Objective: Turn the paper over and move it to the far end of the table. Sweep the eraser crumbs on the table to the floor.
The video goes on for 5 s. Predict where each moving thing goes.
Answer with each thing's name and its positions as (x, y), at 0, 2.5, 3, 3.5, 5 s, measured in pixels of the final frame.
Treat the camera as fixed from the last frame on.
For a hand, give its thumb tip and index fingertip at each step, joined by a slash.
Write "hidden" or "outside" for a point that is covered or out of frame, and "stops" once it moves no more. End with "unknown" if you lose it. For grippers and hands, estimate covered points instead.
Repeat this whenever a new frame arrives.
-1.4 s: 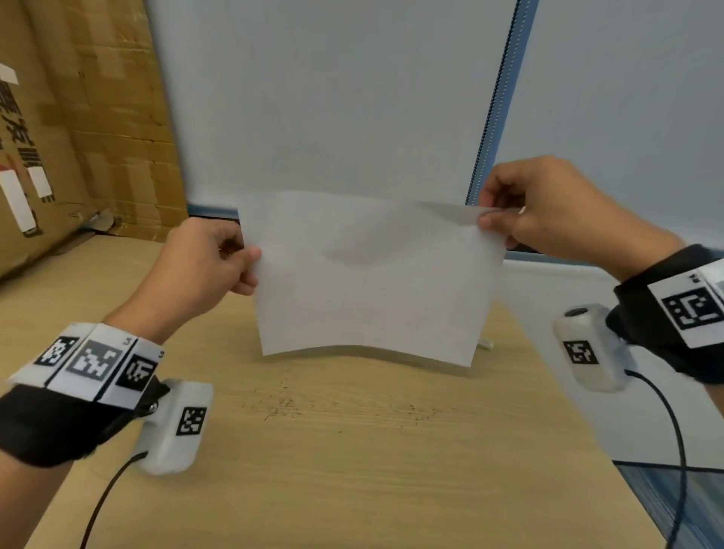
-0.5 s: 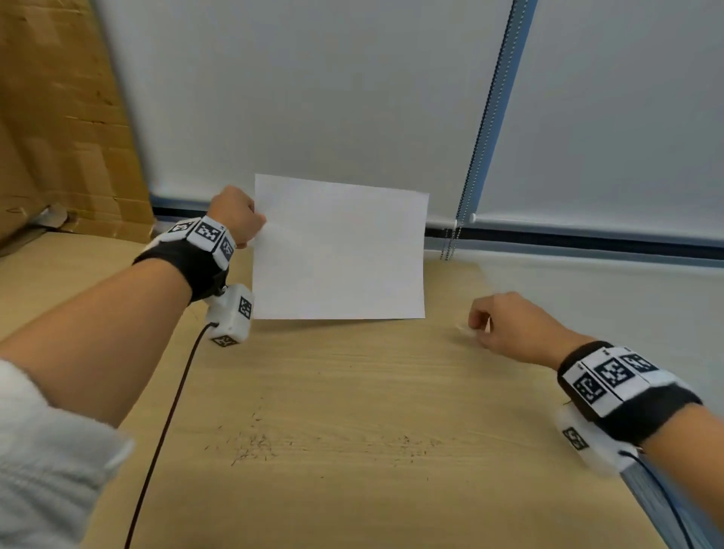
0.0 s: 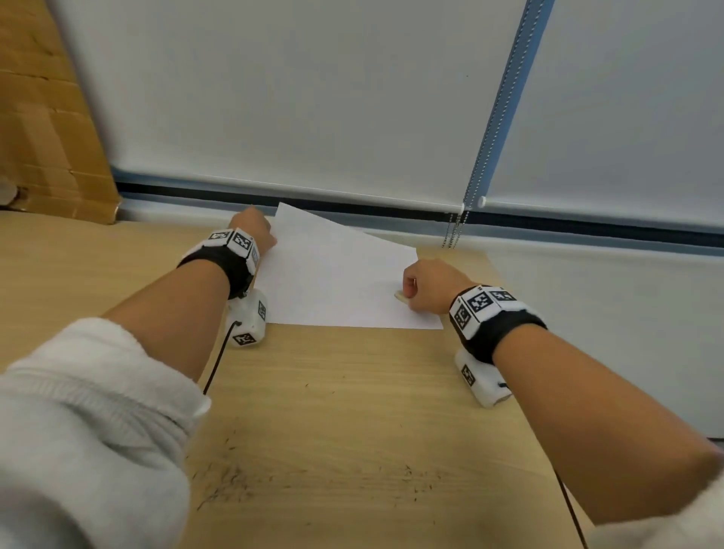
dark eraser crumbs: (311, 483) (399, 447) (386, 436) (376, 427) hidden
left hand: (269, 239)/(259, 245) (399, 455)/(366, 372) (471, 522)/(442, 423) unknown

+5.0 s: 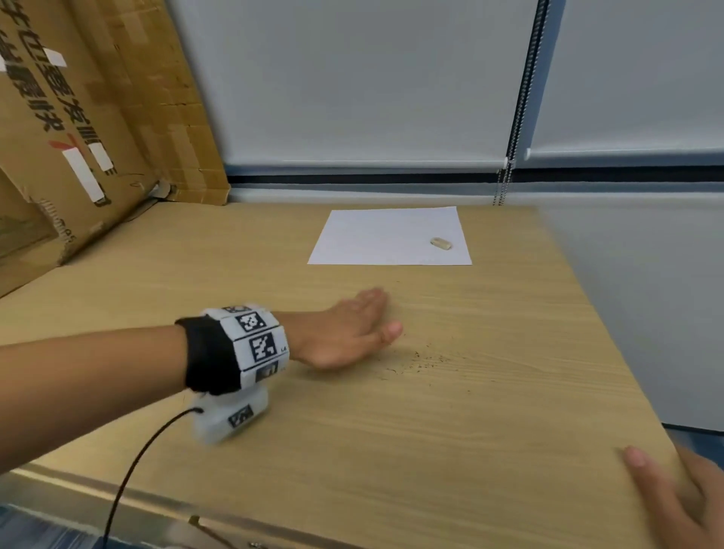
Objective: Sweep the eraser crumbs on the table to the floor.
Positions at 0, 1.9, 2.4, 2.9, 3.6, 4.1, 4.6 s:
dark eraser crumbs: hidden (474, 392) (474, 392) (496, 386) (573, 419) hidden hidden

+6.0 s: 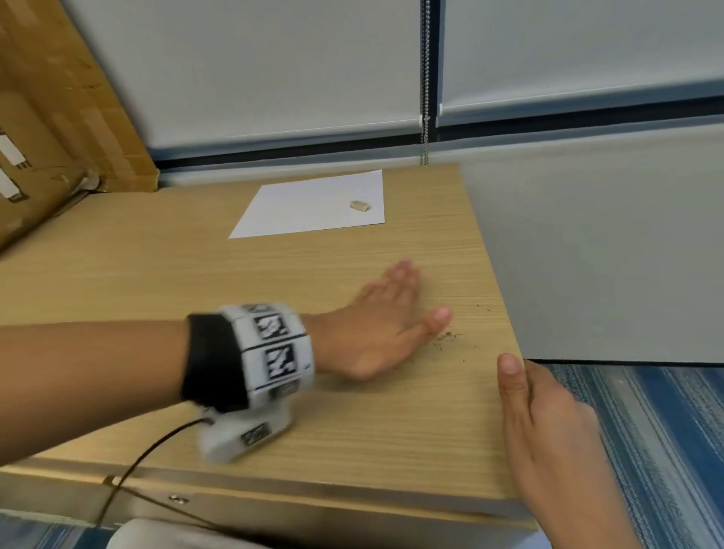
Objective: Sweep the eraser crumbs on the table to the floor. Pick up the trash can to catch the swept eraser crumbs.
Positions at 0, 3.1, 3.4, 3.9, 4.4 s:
brown plastic trash can: hidden (586, 380) (626, 340) (651, 339) (668, 317)
left hand: (445, 314)/(413, 272) (412, 430)/(384, 334) (454, 337)/(414, 280) (456, 350)/(436, 285) outside/(609, 304)
right hand: (512, 362)/(493, 384) (669, 389)/(690, 398) (703, 336)/(718, 322) outside outside

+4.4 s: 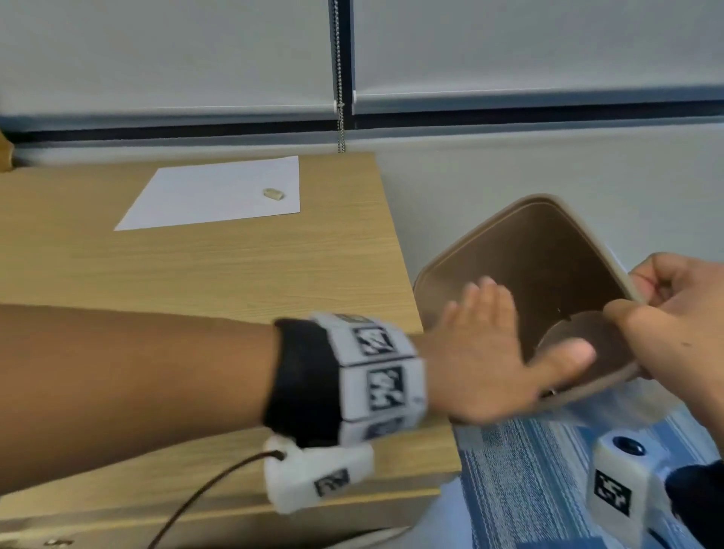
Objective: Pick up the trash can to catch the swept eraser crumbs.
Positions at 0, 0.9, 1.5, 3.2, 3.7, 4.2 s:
brown plastic trash can: (537, 297) (522, 337) (527, 344) (523, 303) (472, 381) hidden
left hand: (581, 345)/(495, 287) (328, 332)/(274, 294) (387, 356)/(327, 299) (523, 327)/(486, 290) (367, 372)/(346, 290) unknown
right hand: (606, 313)/(618, 295) (597, 332)/(615, 330) (606, 342)/(624, 343) (578, 295)/(609, 325) (534, 399)/(535, 394) unknown

